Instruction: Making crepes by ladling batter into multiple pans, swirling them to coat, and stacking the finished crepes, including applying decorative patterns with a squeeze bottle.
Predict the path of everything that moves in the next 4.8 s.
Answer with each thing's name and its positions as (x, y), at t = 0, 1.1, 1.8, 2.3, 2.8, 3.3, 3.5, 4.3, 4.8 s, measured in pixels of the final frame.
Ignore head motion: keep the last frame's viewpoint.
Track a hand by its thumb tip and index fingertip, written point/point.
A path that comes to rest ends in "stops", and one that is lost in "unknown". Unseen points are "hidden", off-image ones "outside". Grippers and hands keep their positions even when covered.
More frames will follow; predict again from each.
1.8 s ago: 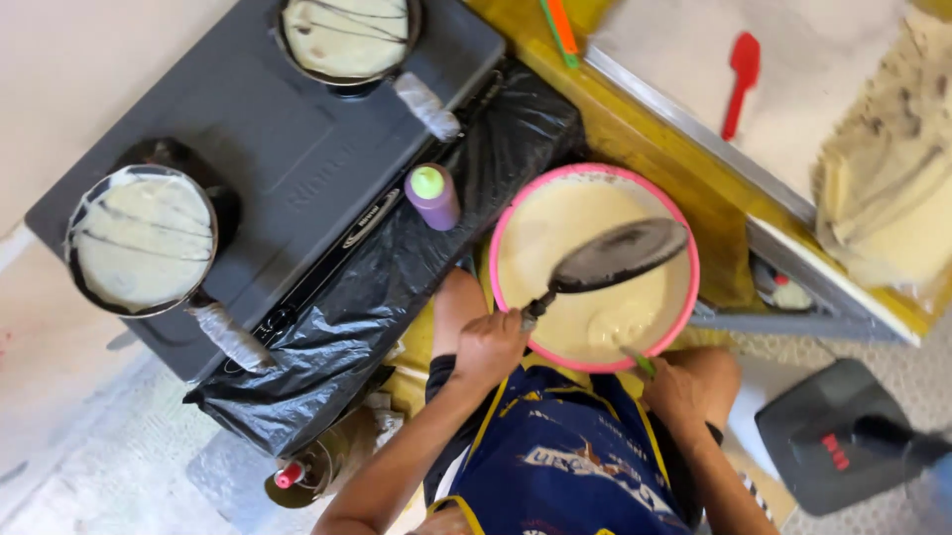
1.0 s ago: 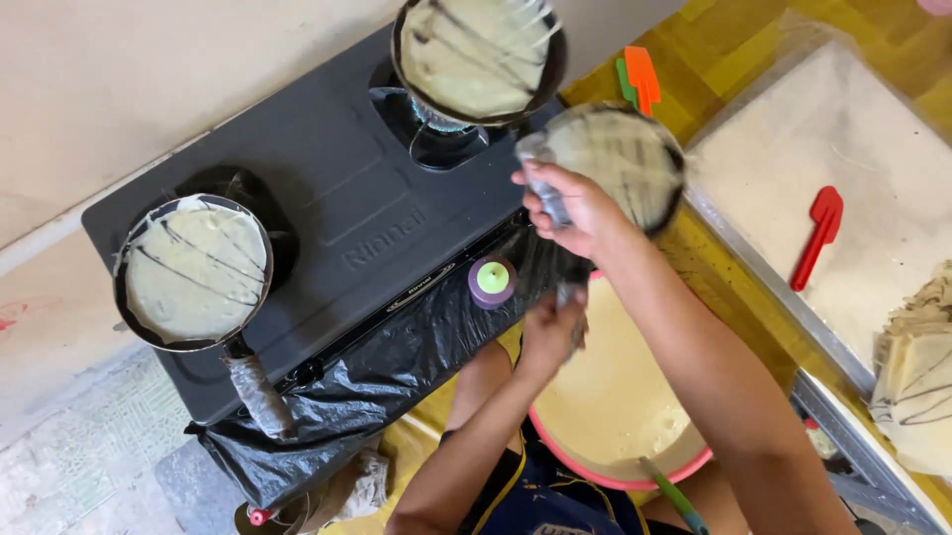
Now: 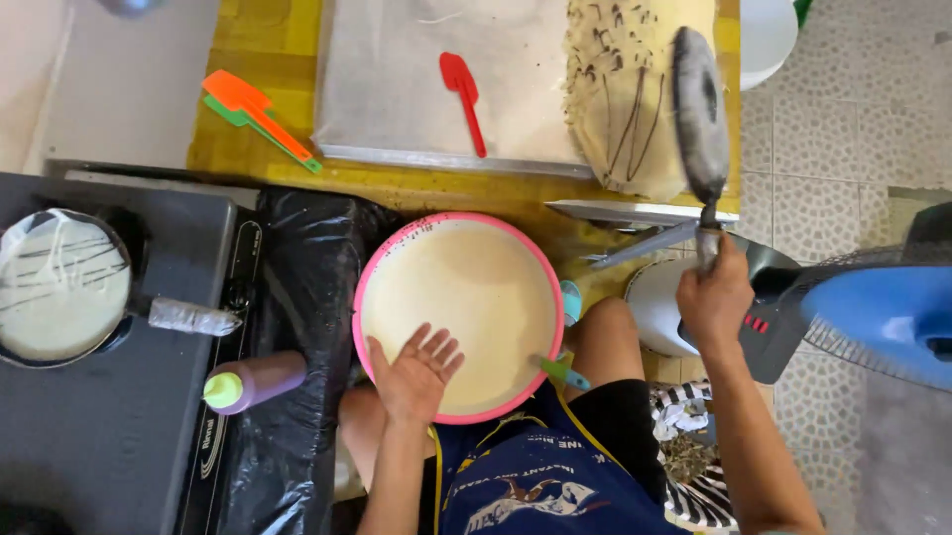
black crepe pan with wrapped handle: (699, 116) (494, 46) outside (538, 17) outside (242, 444) (403, 377) (397, 358) outside
purple squeeze bottle with green cap: (259, 380) (259, 380) (259, 380) (259, 380) (259, 380) (323, 391) (486, 381) (505, 342) (248, 391)
crepe with chocolate stripes: (631, 125) (619, 145) (637, 161) (641, 137) stops
left hand: (360, 341)/(421, 327) (558, 220)/(526, 200) (619, 123)/(603, 83) (560, 192)/(543, 182) outside outside (423, 464)/(431, 469) (418, 460)/(426, 476) outside
right hand: (692, 274)/(717, 236) (650, 129)/(671, 106) (668, 127)/(672, 102) (631, 209)/(648, 179) (347, 399)/(329, 337) (314, 417)/(321, 343) (468, 405)/(457, 335) (474, 342)/(502, 280) (274, 412)/(260, 356)

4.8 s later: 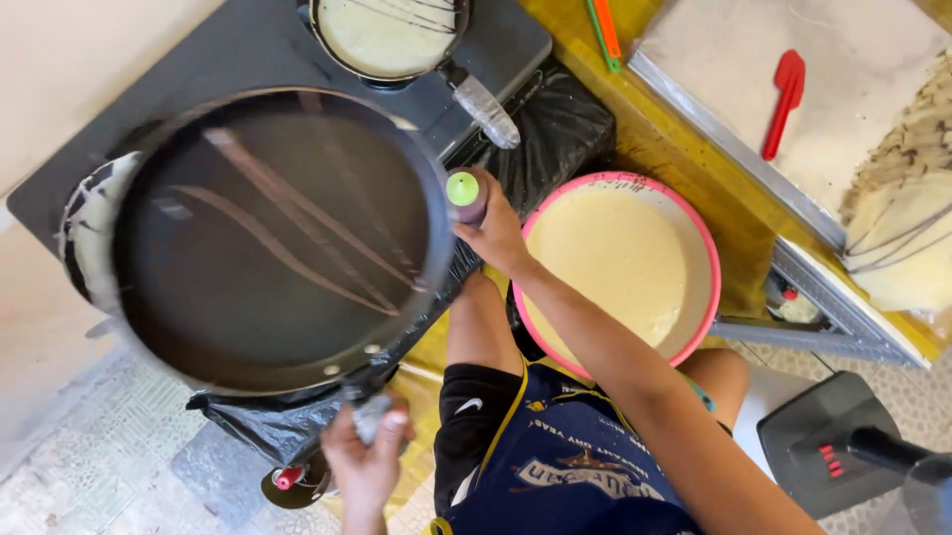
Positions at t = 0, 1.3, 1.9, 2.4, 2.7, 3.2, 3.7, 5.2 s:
black crepe pan with wrapped handle: (280, 241) (638, 238) (628, 223) (690, 205) (713, 288) (744, 288) (742, 278) (653, 264)
ladle with green handle: (699, 395) (743, 305) (763, 250) (755, 299) (773, 284) (816, 302) (821, 318) hidden
left hand: (399, 408)/(399, 398) (571, 301)/(549, 319) (562, 293)/(569, 321) (628, 306)/(629, 327) (646, 318)/(624, 340) (640, 362)/(623, 372) (635, 360)/(623, 371) (554, 319)/(548, 325)
right hand: (453, 232)/(477, 178) (814, 372)/(822, 341) (814, 325)/(832, 303) (834, 390)/(836, 358) (819, 375)/(838, 343) (856, 399)/(879, 367) (897, 420)/(914, 383) (440, 343)/(431, 325)

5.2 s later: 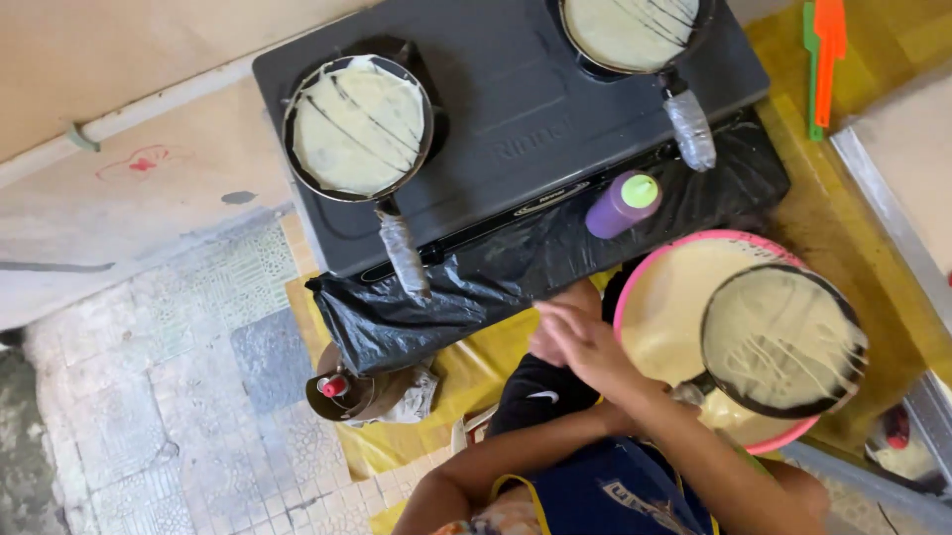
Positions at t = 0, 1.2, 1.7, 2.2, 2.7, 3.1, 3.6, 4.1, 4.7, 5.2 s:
black crepe pan with wrapped handle: (782, 340) (378, 127) (378, 135) (379, 144) (380, 152) stops
black crepe pan with wrapped handle: (359, 129) (925, 277) outside outside (647, 153) (474, 212) (731, 358) (774, 365) (414, 191) (690, 312)
ladle with green handle: hidden (756, 476) (756, 476) (756, 476) (756, 476) (756, 476) (756, 476) (756, 476) (740, 462) (729, 452)
purple squeeze bottle with green cap: (623, 205) (623, 205) (623, 205) (623, 205) (624, 211) (624, 216) (833, 396) (888, 508) (617, 213) (613, 220)
left hand: (646, 354)/(632, 358) (367, 213)/(369, 218) unknown
right hand: (541, 327)/(534, 309) (947, 471)/(886, 414) outside outside (705, 323)/(660, 345) (592, 225)/(642, 195) (785, 394)/(832, 363) (833, 479)/(874, 485) (585, 234)/(638, 193) (738, 473)/(744, 478)

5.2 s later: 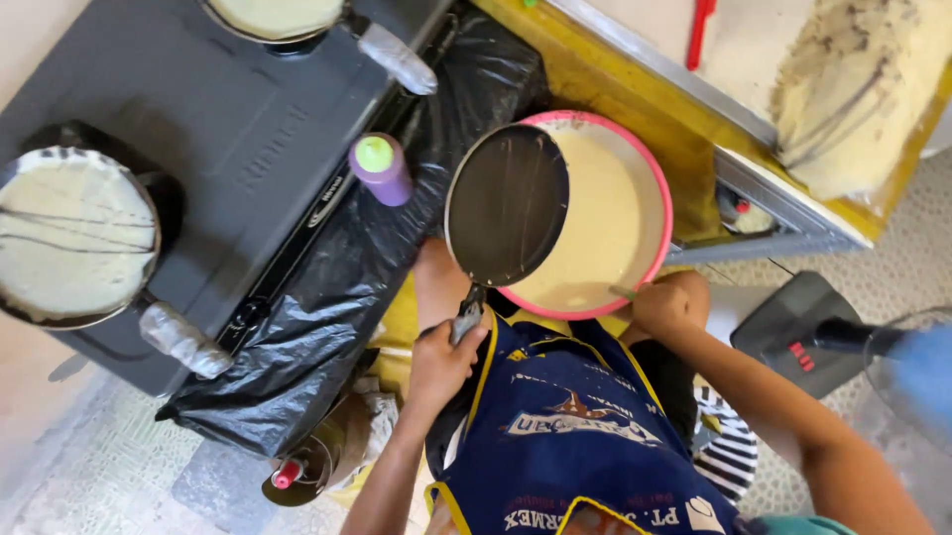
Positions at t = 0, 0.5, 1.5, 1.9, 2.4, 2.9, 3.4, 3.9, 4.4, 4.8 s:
black crepe pan with wrapped handle: (507, 205) (551, 189) (526, 155) (539, 131) (620, 222) (639, 200) (640, 200) (570, 184) (593, 204) (595, 184)
ladle with green handle: (625, 293) (697, 220) (666, 151) (662, 182) (671, 207) (730, 205) (738, 186) (693, 223) (635, 283) (632, 293)
left hand: (484, 328)/(468, 350) (499, 280)/(469, 288) (493, 239)/(501, 271) (546, 260)/(548, 277) (580, 269)/(562, 291) (578, 306)/(565, 317) (576, 311)/(564, 324) (515, 288)/(483, 292) (500, 276)/(487, 267) (507, 274)/(491, 257)
right hand: (644, 303)/(651, 303) (763, 249)/(757, 246) (728, 213)/(735, 186) (767, 259)/(754, 231) (733, 274)/(741, 242) (803, 288)/(805, 253) (809, 279)/(816, 240) (740, 280)/(748, 258) (665, 303)/(653, 293) (642, 302)/(645, 283)

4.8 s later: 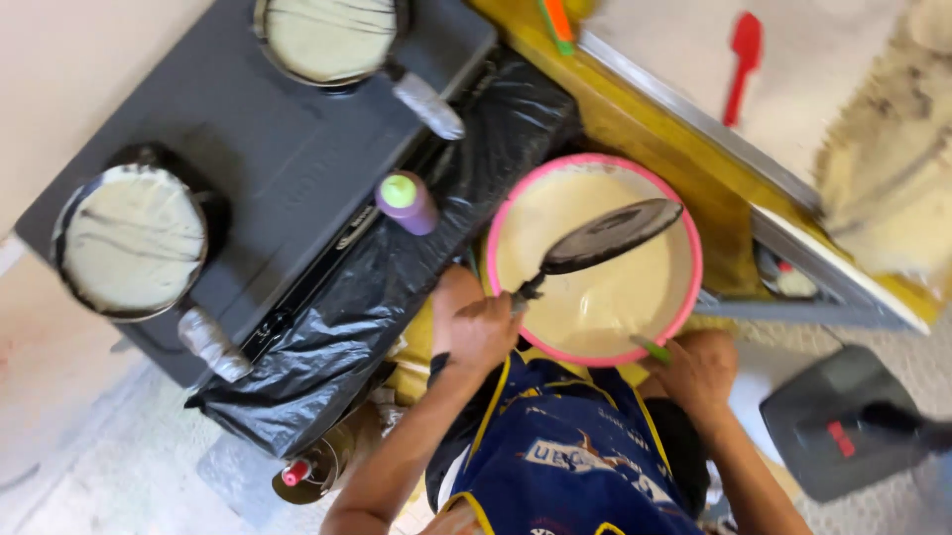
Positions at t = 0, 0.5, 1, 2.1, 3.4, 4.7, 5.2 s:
black crepe pan with wrapped handle: (330, 33) (322, 9) outside outside (334, 221) (384, 180) (381, 215)
black crepe pan with wrapped handle: (611, 236) (580, 185) (340, 17) (334, 27) stops
ladle with green handle: (646, 346) (666, 358) (666, 358) (666, 358) (666, 358) (666, 358) (664, 326)
purple squeeze bottle with green cap: (406, 202) (406, 202) (406, 202) (406, 202) (515, 203) (592, 204) (499, 200)
left hand: (516, 314)/(501, 297) (548, 295)/(542, 315) (411, 95)/(425, 112) (488, 256)/(538, 268) (382, 358)/(385, 380) (422, 348)/(429, 367) (418, 376)/(419, 397)
right hand: (652, 358)/(659, 339) (405, 74)/(410, 110) (663, 79)/(610, 63) outside (507, 214)/(521, 184) (571, 217)/(598, 177) (494, 259)/(503, 213)

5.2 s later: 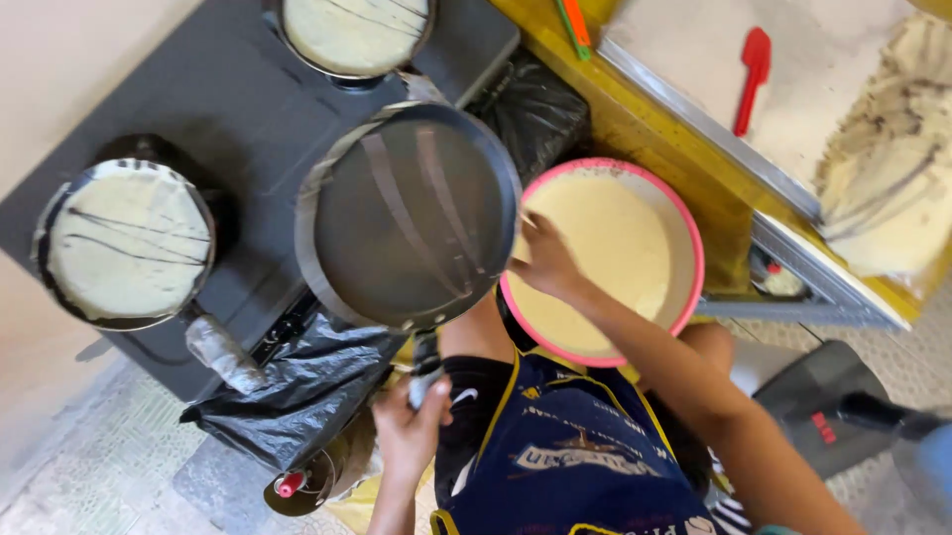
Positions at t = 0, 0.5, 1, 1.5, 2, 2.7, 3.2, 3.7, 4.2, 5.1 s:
black crepe pan with wrapped handle: (409, 217) (577, 255) (589, 220) (572, 202) (575, 186) (669, 275) (686, 260) (675, 256) (665, 256) (636, 260)
ladle with green handle: (674, 329) (670, 298) (721, 293) (702, 230) (724, 260) (719, 272) (825, 261) (810, 253) (765, 257) (670, 345)
purple squeeze bottle with green cap: (524, 203) (439, 198) stops
left hand: (441, 381)/(442, 403) (525, 339)/(505, 352) (532, 298)/(501, 295) (527, 278)/(520, 300) (564, 315)/(567, 323) (608, 331)/(584, 341) (609, 368)/(599, 378) (590, 351)/(580, 359) (584, 344)/(565, 358) (539, 324)/(524, 308)
right hand: (503, 260)/(512, 214) (703, 323)/(703, 317) (790, 345)/(795, 315) (758, 300)/(767, 276) (800, 334)/(798, 314) (755, 342)/(774, 316) (867, 350)/(866, 317) (856, 343)/(874, 308) (784, 342)/(807, 317) (688, 370)/(681, 357)

